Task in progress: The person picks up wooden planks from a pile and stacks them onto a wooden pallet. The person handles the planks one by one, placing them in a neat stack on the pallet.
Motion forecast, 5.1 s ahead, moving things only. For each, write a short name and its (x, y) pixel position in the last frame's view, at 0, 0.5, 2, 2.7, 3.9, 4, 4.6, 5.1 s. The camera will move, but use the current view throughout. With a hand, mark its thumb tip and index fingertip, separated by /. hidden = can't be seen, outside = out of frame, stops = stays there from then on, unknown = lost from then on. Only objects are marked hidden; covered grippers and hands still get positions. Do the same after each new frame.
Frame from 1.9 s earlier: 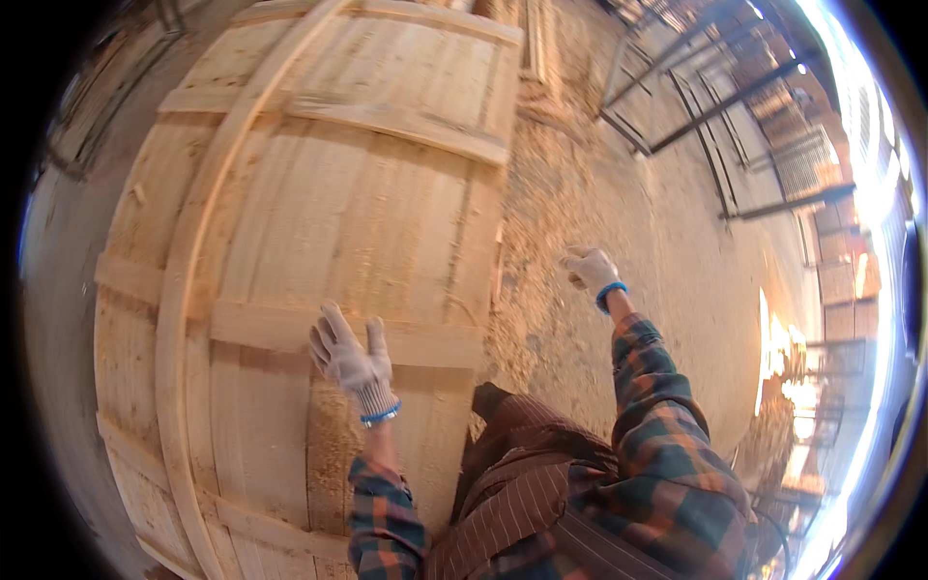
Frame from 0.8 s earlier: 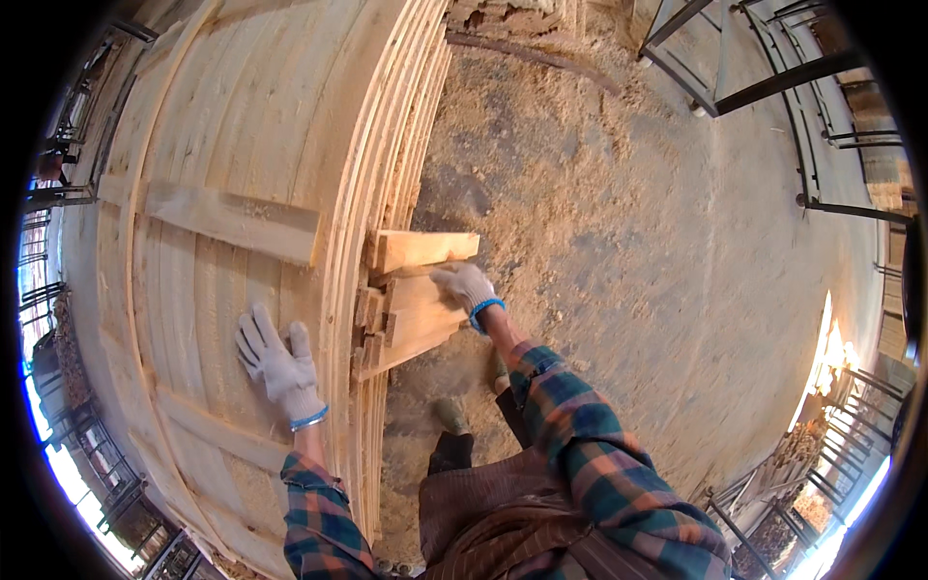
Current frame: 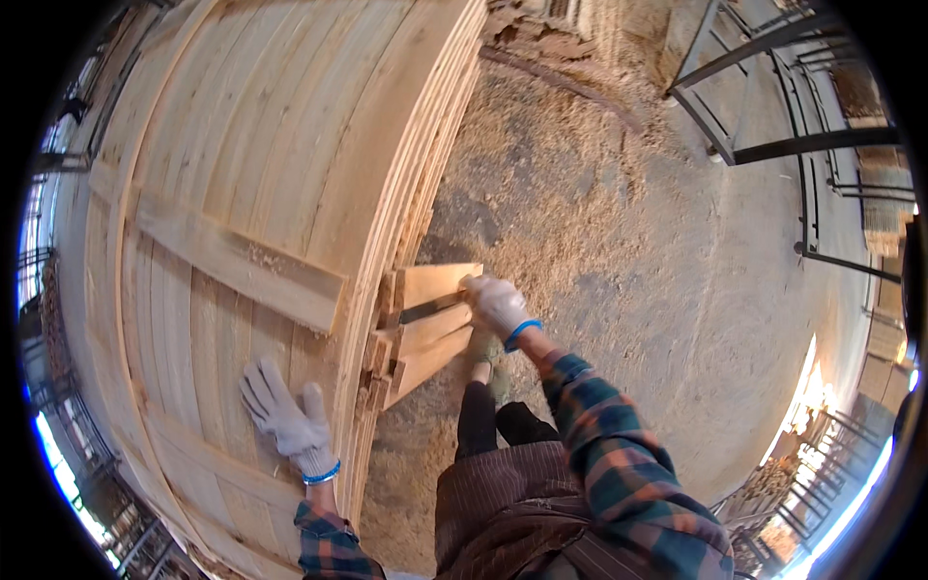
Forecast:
short wooden spacer board: (432, 307) (431, 310) (257, 65) (259, 33) (264, 37) (264, 37) (257, 33) (250, 26)
long pale wooden plank: (117, 232) (117, 232) (130, 210) (144, 200) (159, 199) (160, 201) (165, 218) (170, 216)
left hand: (309, 381)/(264, 358) (313, 378)/(268, 356) (155, 158)/(117, 152) (163, 148)/(131, 132) (174, 150)/(141, 135) stops
right hand: (475, 299)/(468, 292) (493, 300)/(490, 296) (328, 90)/(298, 47) (286, 38)/(277, 10) (209, 17)/outside (209, 17)/outside (251, 33)/(237, 11) (263, 39)/(245, 26)

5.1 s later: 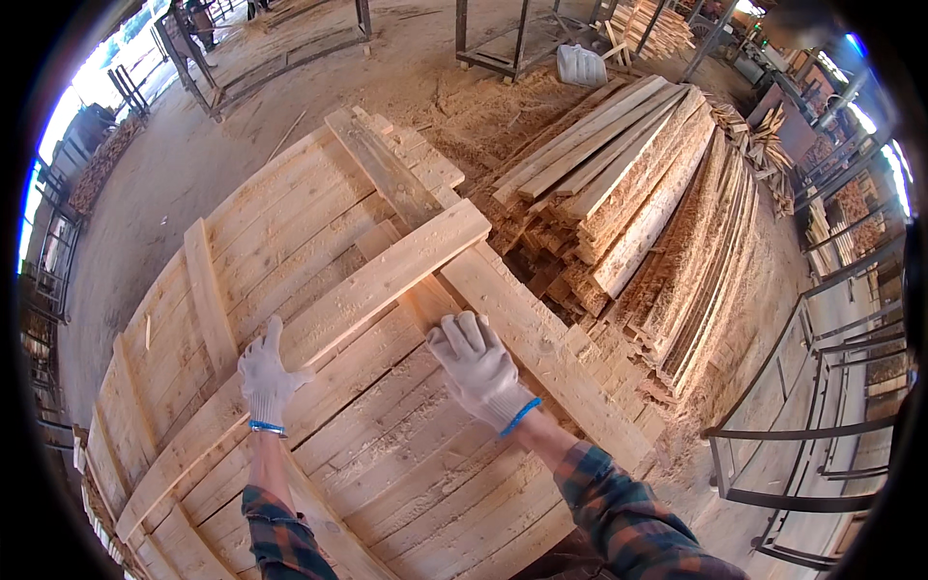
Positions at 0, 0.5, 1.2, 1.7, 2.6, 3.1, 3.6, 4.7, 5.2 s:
short wooden spacer board: (438, 316) (441, 309) (453, 340) stops
long pale wooden plank: (261, 374) (239, 391) (157, 470) (157, 470) (178, 459) (190, 458) (194, 448) (225, 426) (208, 362)
left hand: (306, 377)/(271, 319) (309, 392)/(265, 366) outside outside outside outside outside outside outside
right hand: (448, 369)/(438, 333) (453, 358)/(438, 321) (321, 564)/(291, 543) (307, 556)/(297, 527) (167, 495)/(142, 478) (156, 493)/(141, 486) (159, 511)/(146, 505) (171, 497)/(149, 474) outside

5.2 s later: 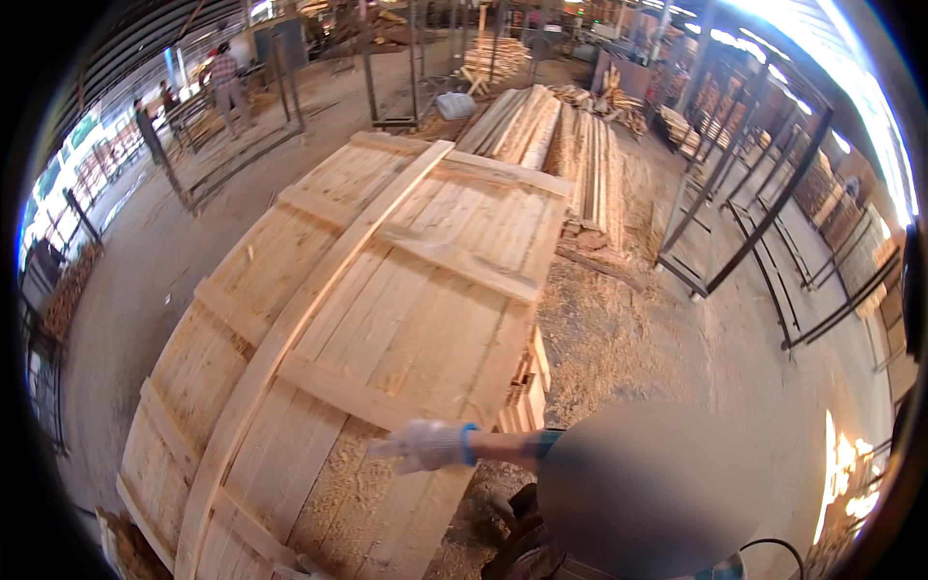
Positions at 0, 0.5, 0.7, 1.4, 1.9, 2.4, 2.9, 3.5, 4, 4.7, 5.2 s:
bundle of long sawdusty planks: hidden hidden hidden hidden (595, 201) (596, 198) (597, 201) (603, 202) (603, 198) (613, 189) (616, 149)
left hand: (304, 554)/(267, 551) (546, 395)/(544, 388) (611, 351)/(605, 345) (598, 238)/(589, 243) (578, 232)/(570, 242) (578, 226)/(575, 238) (582, 229)/(580, 240) (582, 235)/(581, 241) (588, 233)/(592, 243) (588, 220)/(587, 227) (607, 168)/(607, 173)
right hand: (400, 471)/(369, 444) (640, 440)/(632, 432) (668, 408)/(661, 407) (649, 267)/(643, 272) (613, 241)/(613, 242) (600, 249)/(596, 251) (601, 251)/(596, 254) (599, 245)/(597, 254) (605, 234)/(602, 241) (612, 228)/(607, 232) (609, 195)/(600, 196)

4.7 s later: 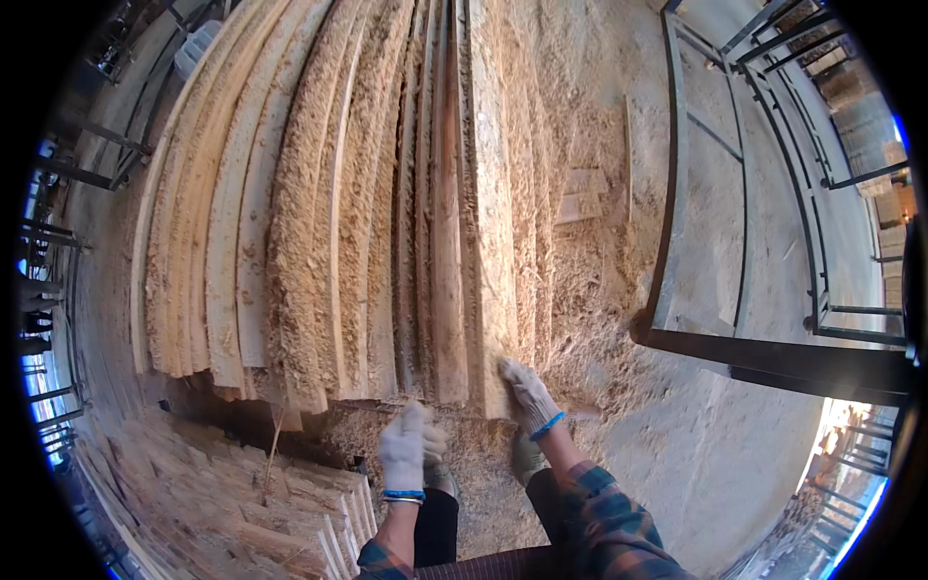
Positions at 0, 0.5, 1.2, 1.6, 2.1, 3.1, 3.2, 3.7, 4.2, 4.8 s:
bundle of long sawdusty planks: (490, 203) (433, 127) outside outside outside outside outside outside outside outside
left hand: (416, 406)/(424, 407) (380, 353)/(404, 337) outside outside outside outside outside outside outside outside
right hand: (500, 368)/(491, 362) (434, 474)/(400, 483) (534, 459)/(504, 444) (520, 577)/(510, 546) outside outside outside outside outside outside

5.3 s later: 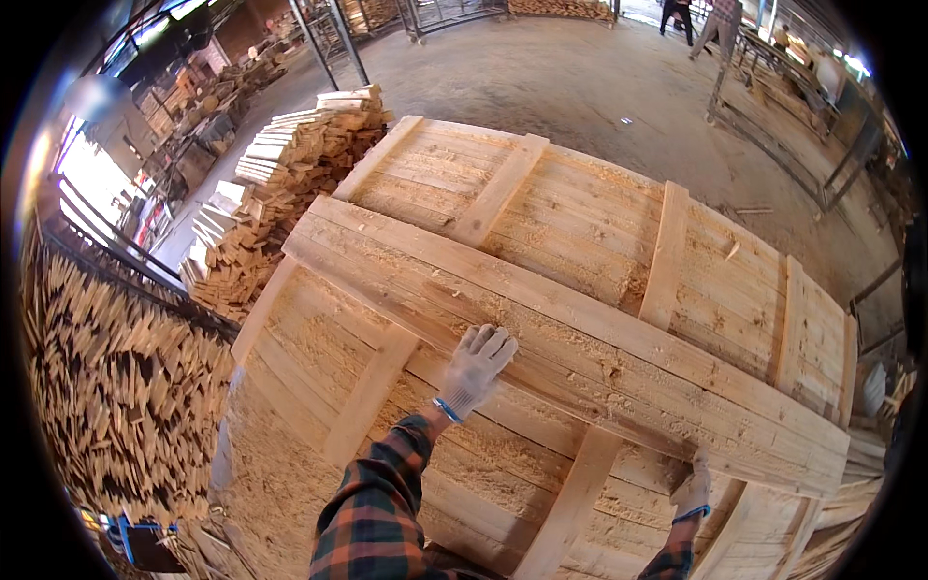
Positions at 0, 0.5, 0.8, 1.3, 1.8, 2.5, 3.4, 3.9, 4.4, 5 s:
bundle of long sawdusty planks: (580, 374) (577, 375) (605, 379) (710, 318) stops
left hand: (498, 374)/(514, 342) (495, 376)/(508, 344) (497, 373)/(511, 344) (614, 514)/(624, 500) outside outside/(720, 576) outside outside outside outside
right hand: (705, 450)/(690, 445) (700, 452)/(692, 445) (702, 452)/(689, 445) outside outside outside outside outside outside unknown

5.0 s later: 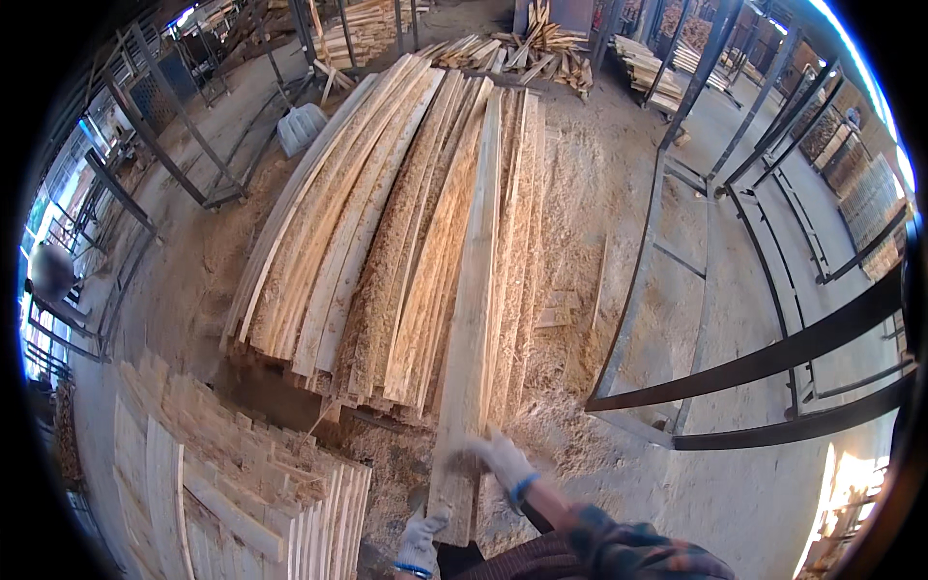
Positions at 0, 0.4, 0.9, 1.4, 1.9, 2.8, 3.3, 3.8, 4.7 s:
bundle of long wooden planks: (470, 312) (481, 384) (451, 559) outside outside outside outside outside outside
left hand: (429, 509)/(442, 501) (429, 558)/(436, 550) (464, 570)/(463, 553) outside outside unknown
right hand: (464, 440)/(481, 436) (484, 394)/(474, 394) outside (494, 496)/(489, 486) outside/(477, 576) outside outside outside outside

